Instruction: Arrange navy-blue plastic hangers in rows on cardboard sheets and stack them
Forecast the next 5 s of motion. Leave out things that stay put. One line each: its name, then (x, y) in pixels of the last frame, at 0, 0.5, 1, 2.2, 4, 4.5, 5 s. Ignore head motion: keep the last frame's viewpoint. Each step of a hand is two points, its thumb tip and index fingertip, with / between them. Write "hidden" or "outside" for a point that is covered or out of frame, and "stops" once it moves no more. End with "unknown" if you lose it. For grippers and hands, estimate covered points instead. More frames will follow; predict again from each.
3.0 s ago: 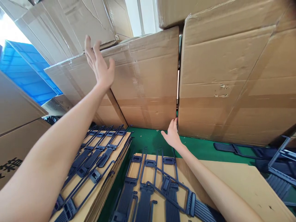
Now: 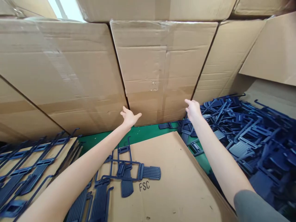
large taped cardboard box: (65, 77) (65, 77) (65, 77) (65, 77) (85, 87) (90, 87) (87, 93)
large cardboard box with torn spot: (160, 71) (159, 70) (162, 70) (135, 88) stops
left hand: (142, 115)/(125, 106) (146, 112)/(132, 104) (143, 115)/(132, 107) (118, 203)/(118, 183) unknown

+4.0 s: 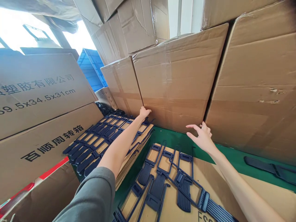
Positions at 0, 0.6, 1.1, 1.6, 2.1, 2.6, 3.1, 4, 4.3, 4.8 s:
right hand: (188, 132)/(187, 128) (191, 131)/(189, 128) (170, 132)/(170, 126) (130, 118)/(131, 114) (133, 115)/(135, 112) (133, 117)/(134, 116) (131, 118)/(132, 116) unknown

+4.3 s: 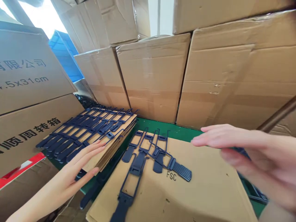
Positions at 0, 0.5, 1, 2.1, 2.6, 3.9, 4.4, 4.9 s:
navy-blue plastic hanger: (166, 160) (166, 160) (166, 160) (166, 160) (166, 160) (177, 207) (159, 203) (156, 200)
navy-blue plastic hanger: (221, 142) (221, 142) hidden (227, 142) (211, 139) hidden (205, 146) (205, 146)

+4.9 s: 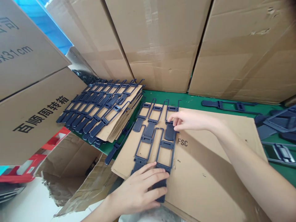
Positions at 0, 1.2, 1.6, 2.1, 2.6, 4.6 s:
navy-blue plastic hanger: (117, 145) (114, 145) (124, 152) (127, 149) (128, 149) (127, 145)
left hand: (163, 207)/(167, 192) (110, 156)/(112, 148) (114, 175)/(120, 162) (120, 174)/(128, 160) (126, 171)/(134, 161) (137, 164)/(143, 150)
right hand: (175, 128)/(168, 125) (197, 106)/(195, 104) (195, 109)/(192, 107) stops

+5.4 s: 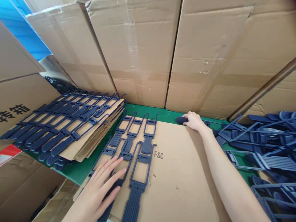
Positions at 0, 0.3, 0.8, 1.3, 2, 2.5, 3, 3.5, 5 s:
navy-blue plastic hanger: (197, 122) (195, 113) (181, 115) (166, 142) (167, 140) (162, 139) (165, 139) (161, 137) (162, 136)
left hand: (116, 185)/(127, 170) (122, 184)/(133, 171) (121, 181)/(133, 169) (130, 154)/(141, 148) (160, 135)/(162, 125) (160, 134)/(162, 126) (160, 134)/(162, 126) (162, 134)/(163, 125) (160, 132)/(163, 125)
right hand: (184, 123)/(182, 119) (192, 112)/(190, 110) (182, 112)/(181, 112) (168, 160)/(162, 156) (168, 128)/(165, 123) (172, 129)/(165, 126) (171, 129)/(167, 127) (164, 134)/(163, 125) (238, 140)/(247, 132)

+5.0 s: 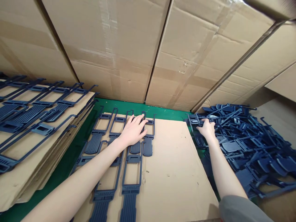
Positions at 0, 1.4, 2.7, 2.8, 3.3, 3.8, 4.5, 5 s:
navy-blue plastic hanger: (198, 128) (176, 171) (153, 184) stops
navy-blue plastic hanger: hidden (175, 120) (175, 120) (175, 120) (175, 120) (176, 120) (177, 120) (179, 114)
left hand: (147, 129)/(147, 122) (149, 134)/(148, 123) (150, 134)/(148, 122) (151, 133)/(150, 122) (160, 151)/(160, 133) (157, 149)/(159, 133) stops
right hand: (198, 126)/(202, 120) (176, 155)/(174, 150) (160, 168)/(157, 163) (160, 168)/(157, 163) (182, 160)/(180, 152) (173, 118)/(173, 114) (173, 117)/(169, 114) (174, 113)/(167, 110)

